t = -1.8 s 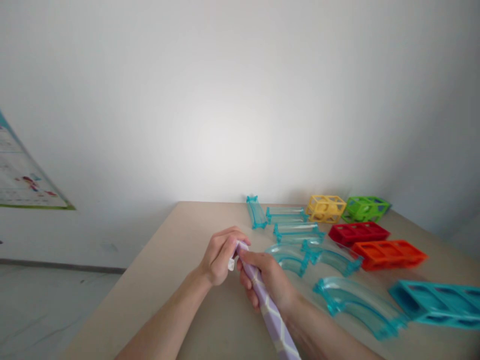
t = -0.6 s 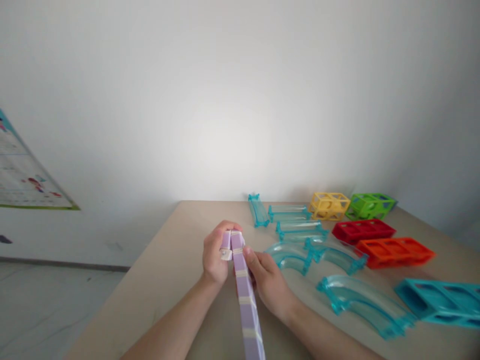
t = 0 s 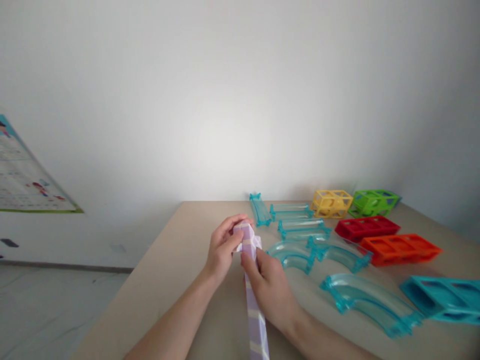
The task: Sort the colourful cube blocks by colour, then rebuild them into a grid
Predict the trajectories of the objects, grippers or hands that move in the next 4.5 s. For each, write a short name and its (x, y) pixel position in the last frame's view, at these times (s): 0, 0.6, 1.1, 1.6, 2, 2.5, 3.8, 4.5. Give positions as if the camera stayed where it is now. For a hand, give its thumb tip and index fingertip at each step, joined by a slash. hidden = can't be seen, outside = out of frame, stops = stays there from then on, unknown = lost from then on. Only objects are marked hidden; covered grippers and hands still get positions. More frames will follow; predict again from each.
lilac and white snake cube puzzle: (251, 275) (246, 271) (245, 257) (251, 275) (265, 279) (250, 287) (219, 249) (240, 233)
left hand: (242, 230)/(245, 221) (242, 225)/(242, 217) (237, 224)/(242, 221) (235, 234)/(241, 221) (233, 242)/(245, 229) (221, 224)/(229, 223) (216, 219)/(239, 210) (225, 217)/(232, 210)
right hand: (242, 252)/(248, 272) (241, 249)/(234, 270) (238, 252)/(246, 275) (246, 248)/(235, 272) (246, 250)/(249, 274) (233, 264)/(231, 291) (224, 290)/(224, 294) (241, 255)/(242, 271)

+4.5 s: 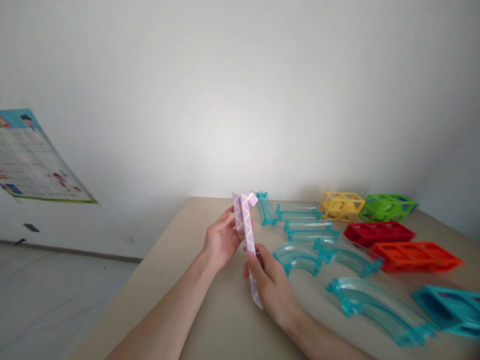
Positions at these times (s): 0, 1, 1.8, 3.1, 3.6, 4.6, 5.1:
lilac and white snake cube puzzle: (247, 230) (237, 233) (248, 232) (251, 270) (253, 264) (247, 250) (245, 250)
left hand: (233, 213)/(240, 207) (228, 228)/(245, 226) (245, 220)/(250, 215) (248, 218)/(253, 247) (235, 209)/(244, 219) (252, 237)/(248, 248) (254, 240)/(242, 247)
right hand: (248, 251)/(248, 267) (244, 265)/(244, 253) (247, 252)/(246, 260) (241, 258)/(239, 276) (249, 249)/(238, 274) (252, 248)/(260, 268) (253, 256)/(264, 270)

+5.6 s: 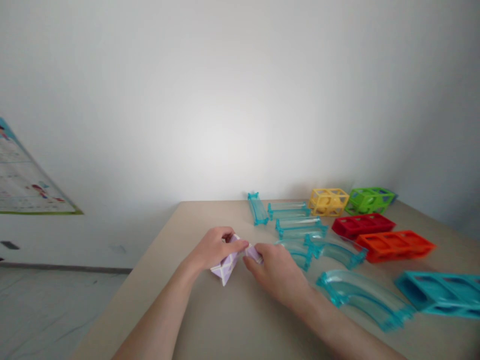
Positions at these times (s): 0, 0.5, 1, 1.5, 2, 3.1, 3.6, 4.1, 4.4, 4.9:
lilac and white snake cube puzzle: (235, 256) (238, 247) (234, 240) (252, 239) (256, 233) (250, 234) (255, 228) (256, 229) (259, 237) (253, 231)
left hand: (246, 241)/(232, 248) (246, 232)/(234, 241) (223, 218)/(232, 221) (240, 233)/(245, 237) (247, 233)/(249, 229) (232, 219)/(240, 227) (244, 226)/(250, 223) (243, 227)/(252, 228) (246, 229)/(252, 226) (239, 222)/(241, 213)
right hand: (249, 255)/(255, 266) (251, 246)/(255, 255) (246, 238)/(248, 258) (248, 237)/(238, 257) (242, 249)/(247, 261) (236, 251)/(234, 259) (244, 242)/(245, 250) (243, 242)/(247, 261) (246, 236)/(243, 249) (250, 239)/(242, 246)

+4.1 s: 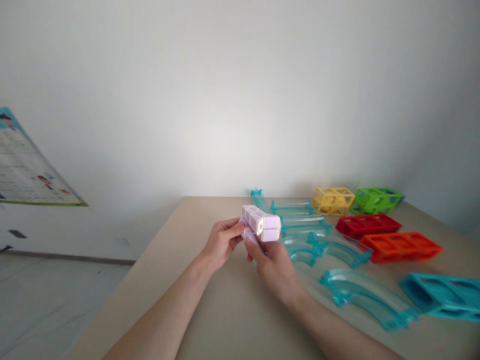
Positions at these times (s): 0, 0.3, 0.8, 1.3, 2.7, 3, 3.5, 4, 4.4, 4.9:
lilac and white snake cube puzzle: (259, 226) (263, 233) (257, 227) (253, 219) (233, 231) (233, 237) (231, 253) (232, 261) (236, 252) (236, 251)
left hand: (247, 223)/(256, 225) (250, 225)/(256, 222) (243, 218)/(245, 209) (227, 207)/(233, 206) (229, 221)/(248, 221) (226, 219)/(249, 229) (227, 223)/(240, 223) (229, 231)/(242, 232) (231, 224)/(243, 225) (234, 225)/(242, 224)
right hand: (247, 238)/(250, 257) (250, 232)/(246, 245) (253, 235)/(245, 242) (261, 230)/(252, 242) (248, 246)/(241, 263) (247, 242)/(237, 262) (245, 247)/(237, 266) (244, 252)/(243, 273) (249, 242)/(243, 265) (247, 243)/(242, 252)

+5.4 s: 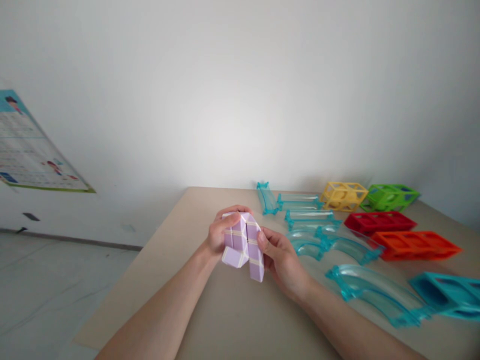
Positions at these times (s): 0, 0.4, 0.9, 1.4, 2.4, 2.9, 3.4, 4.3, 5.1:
lilac and white snake cube puzzle: (245, 242) (235, 232) (232, 233) (236, 231) (246, 216) (246, 214) (245, 212) (245, 218) (241, 235)
left hand: (240, 215)/(249, 215) (224, 201)/(236, 204) (222, 202)/(236, 207) (223, 203)/(236, 204) (256, 230)/(246, 196) (258, 236)/(245, 196) (256, 233)/(241, 195) (255, 225)/(246, 196) (238, 197)/(243, 202)
right hand: (256, 233)/(248, 244) (254, 242)/(241, 260) (249, 246)/(240, 265) (255, 239)/(247, 262) (252, 235)/(254, 246) (255, 236)/(255, 251) (252, 235)/(250, 247) (257, 234)/(254, 252) (249, 240)/(253, 252)

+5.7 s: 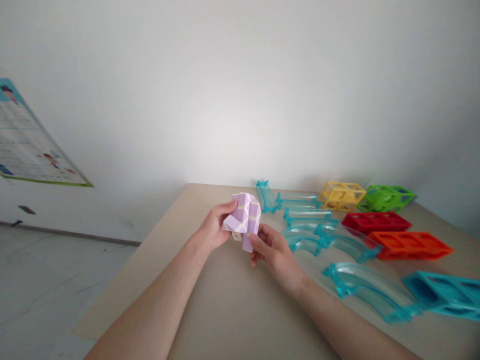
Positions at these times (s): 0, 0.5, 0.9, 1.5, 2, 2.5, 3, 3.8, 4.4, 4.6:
left hand: (239, 200)/(244, 208) (246, 206)/(243, 188) (255, 219)/(247, 198) (253, 223)/(248, 197) (248, 211)/(249, 199) (248, 210)/(246, 197) (249, 207)/(246, 202) (237, 198)/(237, 196) (233, 196)/(242, 194) (236, 198)/(247, 209)
right hand: (248, 233)/(247, 236) (247, 237)/(249, 237) (248, 234)/(249, 248) (260, 222)/(260, 245) (252, 231)/(252, 245) (253, 232)/(258, 249) (256, 233)/(257, 246) (257, 230)/(249, 218) (249, 237)/(249, 218) (249, 233)/(248, 224)

